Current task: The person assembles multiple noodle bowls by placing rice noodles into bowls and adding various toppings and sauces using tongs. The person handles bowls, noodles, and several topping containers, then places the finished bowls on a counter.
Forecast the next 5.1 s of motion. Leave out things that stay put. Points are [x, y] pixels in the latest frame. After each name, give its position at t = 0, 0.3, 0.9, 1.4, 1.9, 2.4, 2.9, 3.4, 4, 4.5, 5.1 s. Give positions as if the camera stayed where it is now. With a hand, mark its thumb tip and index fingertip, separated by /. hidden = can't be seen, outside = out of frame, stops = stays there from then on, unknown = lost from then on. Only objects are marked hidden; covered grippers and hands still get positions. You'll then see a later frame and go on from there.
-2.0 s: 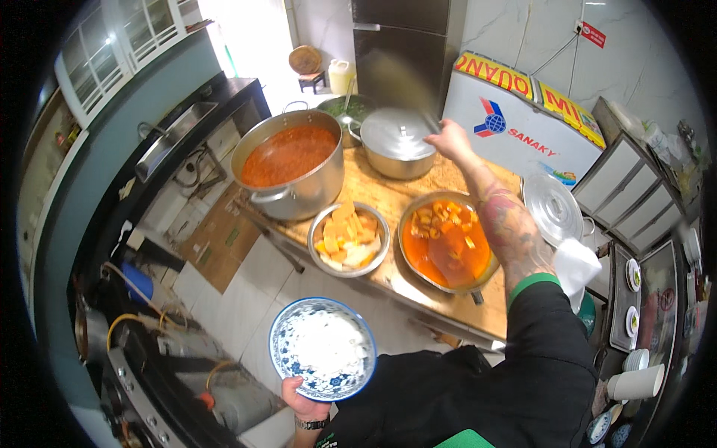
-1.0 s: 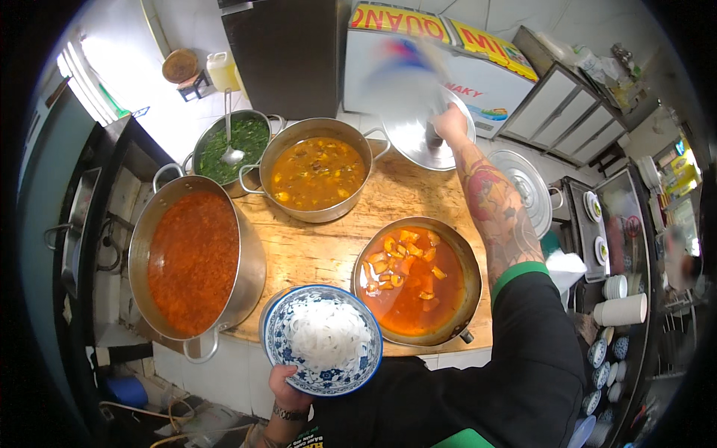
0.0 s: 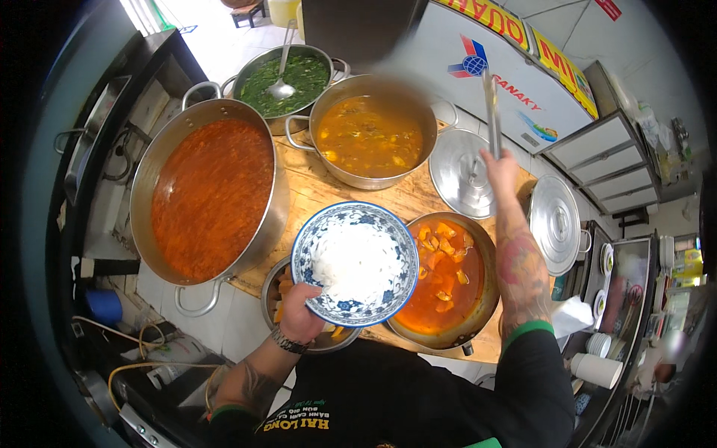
blue patterned noodle bowl: [355, 264] [351, 262] [346, 258] [355, 224] [354, 228] [346, 249] [345, 240] [348, 232] [344, 252] [348, 254] [349, 238]
metal tongs: [493, 116] [439, 136] [382, 158] [447, 139] [425, 265] [421, 131] [429, 123] [441, 174] [407, 139] [362, 145] [420, 127]
curved yellow meat piece: hidden hidden hidden [370, 110] [345, 258] [340, 270] [339, 263] [343, 255] [337, 278] [340, 279] [344, 265]
brownish meat piece: hidden hidden hidden hidden hidden hidden [380, 119] [352, 186] [322, 232] [327, 234] [327, 221]
left hand: [314, 289]/[333, 254] [311, 285]/[329, 251] [311, 283]/[323, 248] [321, 247]/[336, 220] [304, 229]/[333, 212] [297, 249]/[320, 231] [298, 242]/[324, 224] [304, 231]/[328, 214] [295, 249]/[322, 232] [300, 251]/[326, 235] [301, 239]/[328, 222]
right hand: [479, 152]/[493, 151] [467, 157]/[466, 135] [425, 174]/[424, 157] [507, 179]/[505, 155] [513, 279]/[502, 261] [469, 147]/[464, 126] [469, 141]/[470, 127] [519, 194]/[507, 177] [466, 154]/[455, 132] [396, 162]/[395, 141] [470, 162]/[472, 143]

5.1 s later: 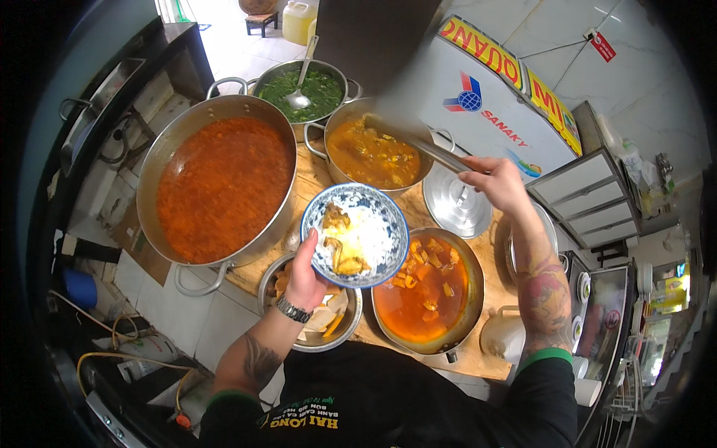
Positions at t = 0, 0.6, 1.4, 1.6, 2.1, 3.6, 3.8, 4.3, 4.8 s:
blue patterned noodle bowl: [354, 235] [362, 232] [364, 228] [357, 226] [351, 226] hidden [353, 236] [375, 229] [417, 200]
metal tongs: [423, 146] [449, 213] [417, 166] [418, 158] [392, 146] [454, 243] [449, 246] [491, 177] [469, 155]
round aluminium pot lid: [457, 199] [457, 199] [457, 199] [457, 199] [457, 199] [457, 199] [457, 199] [457, 199] [458, 181]
curved yellow meat piece: [346, 260] [352, 254] [343, 270] [344, 272] [345, 271] hidden [350, 259] [345, 261] [338, 283]
brownish meat piece: [335, 217] [334, 209] [331, 226] [331, 227] [332, 226] hidden [334, 213] [330, 216] [323, 231]
yellow meat piece with red fleck: [373, 123] [368, 205] [364, 224] [365, 225] [365, 224] hidden [367, 205] [364, 208] [361, 226]
yellow meat piece: hidden hidden hidden hidden hidden [372, 224] [371, 242] [372, 237] [368, 260]
right hand: [464, 177]/[466, 163] [498, 247]/[494, 227] [451, 169]/[444, 160] [454, 170]/[447, 153] [422, 163]/[427, 151] [510, 273]/[506, 245] [511, 270]/[503, 247] [522, 215]/[518, 202] [465, 178]/[469, 179]

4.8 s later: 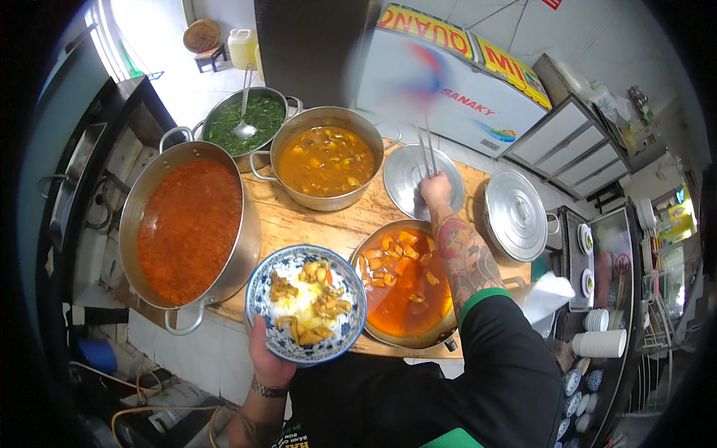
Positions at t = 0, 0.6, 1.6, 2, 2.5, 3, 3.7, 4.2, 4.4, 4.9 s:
blue patterned noodle bowl: [306, 304] [282, 320] outside outside outside outside stops
metal tongs: [428, 151] [407, 81] [143, 121] outside outside outside outside outside outside outside
round aluminium pot lid: [422, 181] [391, 113] hidden hidden hidden hidden hidden hidden hidden hidden
curved yellow meat piece: [307, 333] [299, 344] outside outside outside hidden hidden hidden hidden hidden
brownish meat piece: [281, 288] [273, 301] outside outside outside hidden hidden hidden hidden hidden
yellow meat piece with red fleck: [316, 273] [307, 286] outside outside outside hidden hidden hidden hidden hidden
yellow meat piece: [330, 305] [323, 320] outside outside outside hidden hidden hidden hidden hidden
left hand: [256, 314]/[277, 291] [247, 328]/[272, 304] outside outside outside outside outside/[400, 445] [481, 414]/[466, 406] [514, 414]/[499, 410] [550, 392]/[548, 392]
right hand: [429, 177]/[434, 177] [406, 111]/[413, 102] [199, 184]/[211, 158] outside outside outside outside outside outside outside

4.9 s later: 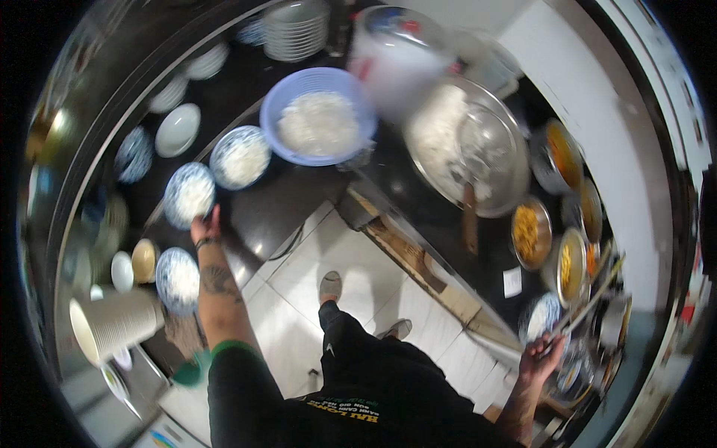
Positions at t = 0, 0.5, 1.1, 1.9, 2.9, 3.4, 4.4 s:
metal tongs: [584, 300] [569, 358] [597, 334] [601, 288] [585, 288] [587, 308] [593, 316]
blue patterned noodle bowl: [189, 196] [270, 267] [554, 324] [602, 301] [581, 326] [584, 311] [584, 319]
orange shrimp: hidden hidden hidden hidden [549, 313] [553, 298] [558, 305]
left hand: [199, 210]/[201, 204] [252, 286]/[256, 264] [521, 309]/[518, 294] [572, 289]/[566, 285] [544, 317]/[541, 306] [548, 297]/[545, 289] [558, 305]/[554, 295]
right hand: [565, 339]/[557, 327] [543, 387]/[537, 377] [588, 352]/[592, 350] [599, 304]/[599, 302] [591, 308]/[594, 298] [598, 327]/[603, 315] [596, 332]/[599, 324]

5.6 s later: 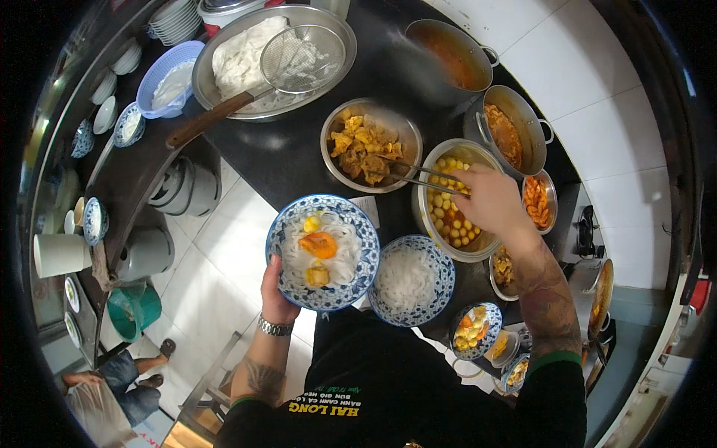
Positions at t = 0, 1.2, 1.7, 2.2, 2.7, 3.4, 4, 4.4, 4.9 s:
metal tongs: [423, 177] [489, 220] [621, 310] [600, 322] [602, 330] [600, 325] [606, 336] [584, 347] [510, 364]
blue patterned noodle bowl: [323, 252] [384, 210] [460, 266] [544, 322] [555, 317] [559, 310] [568, 308] [564, 308] [490, 324]
orange shrimp: [318, 244] [381, 201] [463, 257] [548, 317] [557, 312] [562, 304] [569, 303] [565, 301] [492, 321]
yellow quail egg: [311, 224] [379, 177] [471, 240] [556, 304] [565, 301] [568, 295] [573, 292] [571, 292] [499, 314]
cube of braised pork: [317, 276] [374, 233] [445, 285] [533, 337] [543, 329] [548, 321] [558, 321] [554, 319] [478, 340]
golden braised meat chunk: [375, 168] [417, 183] [482, 251] [557, 311] [566, 309] [570, 303] [578, 299] [577, 296] [510, 303]
yellow egg cake slice: hidden hidden [593, 299] [593, 299] [598, 304] [593, 309] [611, 294] [519, 280] [398, 295]
left hand: [273, 255]/[294, 238] [333, 201]/[359, 185] [431, 248]/[454, 237] [548, 313]/[547, 302] [555, 305]/[556, 299] [560, 295]/[561, 288] [564, 303]/[563, 291] [559, 302]/[561, 286] [481, 369]/[475, 314]
right hand: [455, 192]/[456, 174] [529, 278]/[537, 249] [614, 355]/[628, 342] [603, 346]/[602, 339] [606, 348]/[609, 340] [604, 343]/[607, 335] [605, 368]/[605, 359] [588, 384]/[596, 368] [521, 381]/[526, 368]

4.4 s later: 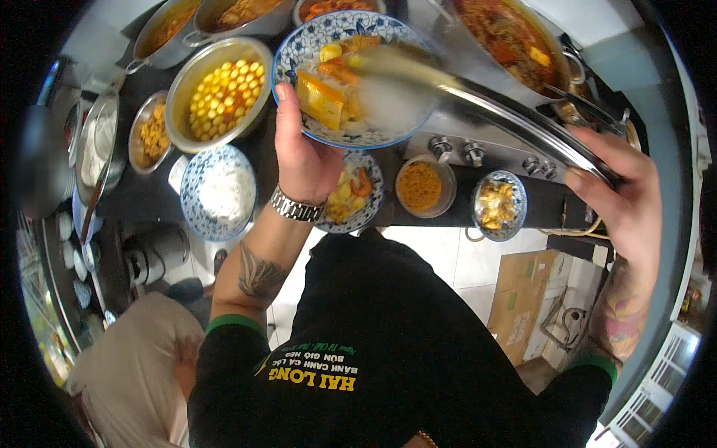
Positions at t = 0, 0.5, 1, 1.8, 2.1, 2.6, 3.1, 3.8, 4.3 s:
metal tongs: [493, 110] [412, 208] [625, 95] [589, 94] [606, 90] [604, 75] [591, 131] [591, 206] [590, 171]
blue patterned noodle bowl: [356, 78] [208, 193] [338, 176] [395, 114] [435, 150] [469, 167] [485, 134] [473, 188] [355, 243]
orange shrimp: [339, 71] [198, 192] [328, 170] [390, 97] [432, 139] [465, 158] [475, 132] [464, 185] [345, 245]
yellow quail egg: [329, 53] [181, 184] [311, 154] [391, 73] [428, 114] [463, 133] [457, 118] [447, 171] [326, 239]
cube of braised pork: [355, 106] [225, 215] [346, 206] [386, 142] [432, 184] [466, 202] [496, 161] [482, 214] [371, 263]
golden braised meat chunk: [363, 46] [202, 159] [342, 139] [418, 80] [453, 116] [484, 131] [482, 100] [475, 152] [347, 216]
yellow egg cake slice: [319, 101] [191, 218] [289, 194] [310, 122] [345, 161] [371, 175] [415, 148] [411, 191] [318, 253]
yellow egg cake slice: hidden hidden hidden hidden hidden [572, 56] [519, 118] [501, 176] [383, 225]
left hand: [274, 90]/[319, 62] [162, 255]/[178, 200] [278, 221]/[300, 172] [322, 106]/[358, 91] [372, 162]/[395, 125] [427, 198]/[436, 148] [452, 184]/[444, 130] [432, 242]/[423, 183] [316, 299]/[317, 248]
right hand: [573, 185]/[569, 139] [462, 225]/[456, 201] [651, 164]/[658, 137] [617, 119]/[616, 104] [625, 114]/[622, 101] [629, 103]/[625, 85] [638, 169]/[626, 144] [629, 227]/[634, 206] [626, 209]/[631, 182]

